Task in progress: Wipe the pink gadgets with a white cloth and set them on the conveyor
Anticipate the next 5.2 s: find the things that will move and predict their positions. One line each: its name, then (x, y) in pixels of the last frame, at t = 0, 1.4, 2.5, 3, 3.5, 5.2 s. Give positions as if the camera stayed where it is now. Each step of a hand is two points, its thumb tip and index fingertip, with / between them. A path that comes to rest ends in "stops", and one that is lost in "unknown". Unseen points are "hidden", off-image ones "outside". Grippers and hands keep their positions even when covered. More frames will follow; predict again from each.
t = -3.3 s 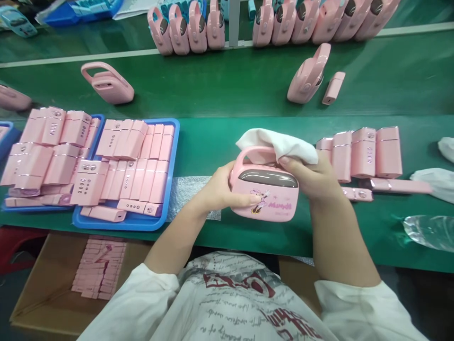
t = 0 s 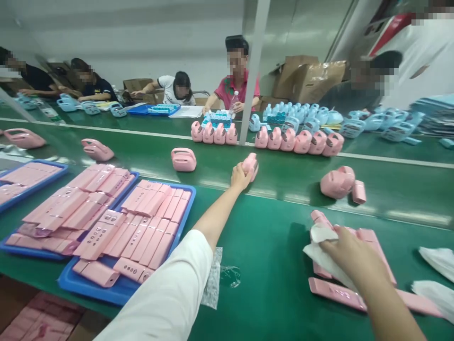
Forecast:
white cloth: (325, 252) (265, 221) (253, 231) (272, 231) (274, 239) (241, 250)
pink speaker with handle: (249, 168) (324, 182) stops
pink speaker with handle: (184, 159) (240, 247) (231, 237) (240, 249) (245, 250) (224, 230)
pink toy microphone: (321, 223) (341, 196) stops
left hand: (252, 171)/(243, 165) (241, 245)/(229, 213) (244, 260)/(229, 225) (242, 278)/(236, 226) (236, 288)/(242, 233) (219, 229)/(224, 226)
right hand: (319, 234)/(322, 235) (268, 214)/(261, 215) (240, 250)/(237, 228) (272, 239)/(253, 228) (274, 269)/(256, 237) (230, 279)/(227, 249)

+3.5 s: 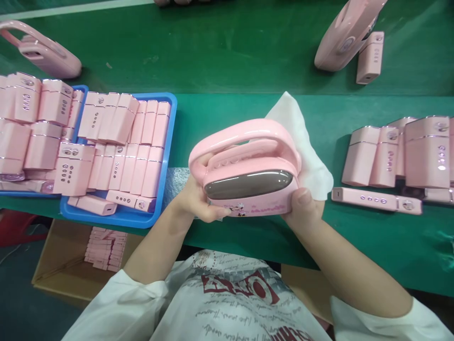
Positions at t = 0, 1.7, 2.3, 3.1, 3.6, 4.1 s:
white cloth: (304, 147) (242, 171) (305, 142) (375, 212) (360, 230) hidden
pink speaker with handle: (247, 172) (184, 153) (237, 166) hidden outside (327, 1)
pink toy microphone: (377, 201) (377, 201) (377, 201) (377, 201) (357, 210) hidden
left hand: (235, 217)/(243, 146) (203, 145)/(216, 142) (218, 150)/(248, 151) (253, 113)/(226, 92) (246, 67)/(223, 37) outside
right hand: (297, 190)/(268, 150) (228, 204)/(218, 173) (277, 153)/(272, 126) (360, 202)/(365, 186) (348, 207)/(348, 195) unknown

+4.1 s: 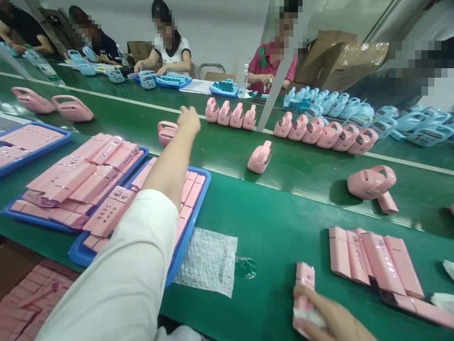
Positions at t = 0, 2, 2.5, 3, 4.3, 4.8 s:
white cloth: hidden (284, 240) (266, 241) (305, 233) (266, 256) (262, 247)
pink speaker with handle: (167, 134) hidden hidden (281, 248) (274, 237) (279, 245)

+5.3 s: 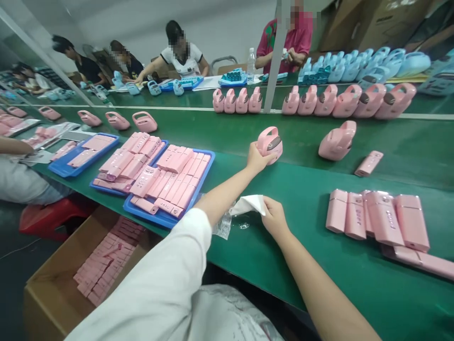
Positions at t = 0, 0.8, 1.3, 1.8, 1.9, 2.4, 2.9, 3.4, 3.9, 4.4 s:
white cloth: (248, 206) (256, 199) (300, 188) (314, 151) (290, 135) (256, 134) (345, 179) (385, 240) (294, 151) (302, 187)
pink speaker with handle: (270, 145) (284, 138) (284, 138) (307, 137) (291, 130) (256, 122) (262, 128) stops
pink toy microphone: hidden (169, 165) (192, 157) (222, 180) (223, 181) (224, 185) (217, 183) (224, 187) (221, 186) (218, 170)
pink toy microphone: (384, 217) (384, 217) (384, 217) (384, 217) (384, 217) (384, 217) (373, 211) (362, 204) (280, 135) (327, 171)
left hand: (276, 152)/(263, 139) (185, 163)/(180, 156) (190, 160)/(188, 154) (216, 181)/(219, 178) (220, 180)/(222, 179) (224, 181)/(223, 182) (220, 185)/(215, 183) (228, 184)/(225, 179) (224, 183)/(219, 180) (208, 168)/(211, 167)
right hand: (258, 199)/(258, 212) (262, 190)/(261, 192) (301, 169)/(298, 174) (315, 129)/(314, 135) (298, 125)/(298, 131) (259, 124)/(262, 124) (353, 156)/(357, 158) (370, 226)/(394, 232) (290, 147)/(298, 143) (296, 164)/(291, 169)

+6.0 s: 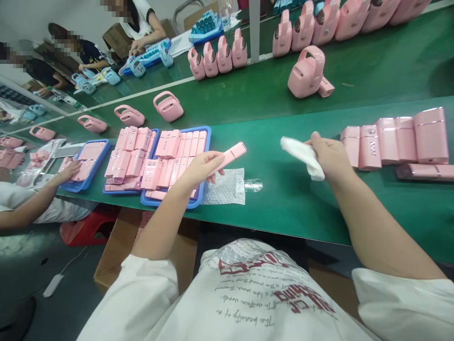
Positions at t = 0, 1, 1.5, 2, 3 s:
white cloth: (304, 156) (283, 179) (299, 161) (240, 161) (248, 166)
pink toy microphone: (227, 157) (237, 170) (229, 166) (244, 182) hidden
left hand: (228, 157)/(228, 160) (224, 170)/(236, 173) (217, 165)/(241, 167) (214, 154)/(250, 177) unknown
right hand: (304, 134)/(301, 149) (296, 139)/(284, 161) (299, 143)/(301, 134) (261, 169)/(246, 168) (263, 182)/(248, 180)

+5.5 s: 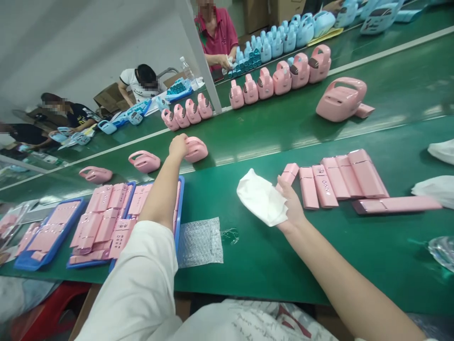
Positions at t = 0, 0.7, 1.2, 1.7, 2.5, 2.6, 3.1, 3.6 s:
white cloth: (261, 198) (238, 196) (216, 222) (222, 206) (234, 206) (234, 206) (233, 214) (238, 225)
pink speaker with handle: (194, 150) (207, 231) (202, 227) (208, 224) (212, 219) (210, 220) (210, 230) (209, 214)
left hand: (187, 142)/(189, 142) (204, 226)/(215, 214) (201, 221)/(206, 203) (192, 218)/(196, 202) (188, 210)/(201, 209) (184, 209)/(199, 212) (169, 219)/(198, 214) (189, 214)/(204, 206)
right hand: (272, 177)/(262, 184) (237, 202)/(235, 200) (219, 238)/(207, 217) (224, 213)/(216, 207) (234, 197)/(227, 206) (235, 197)/(229, 205) (232, 205)/(226, 213) (232, 205)/(226, 211)

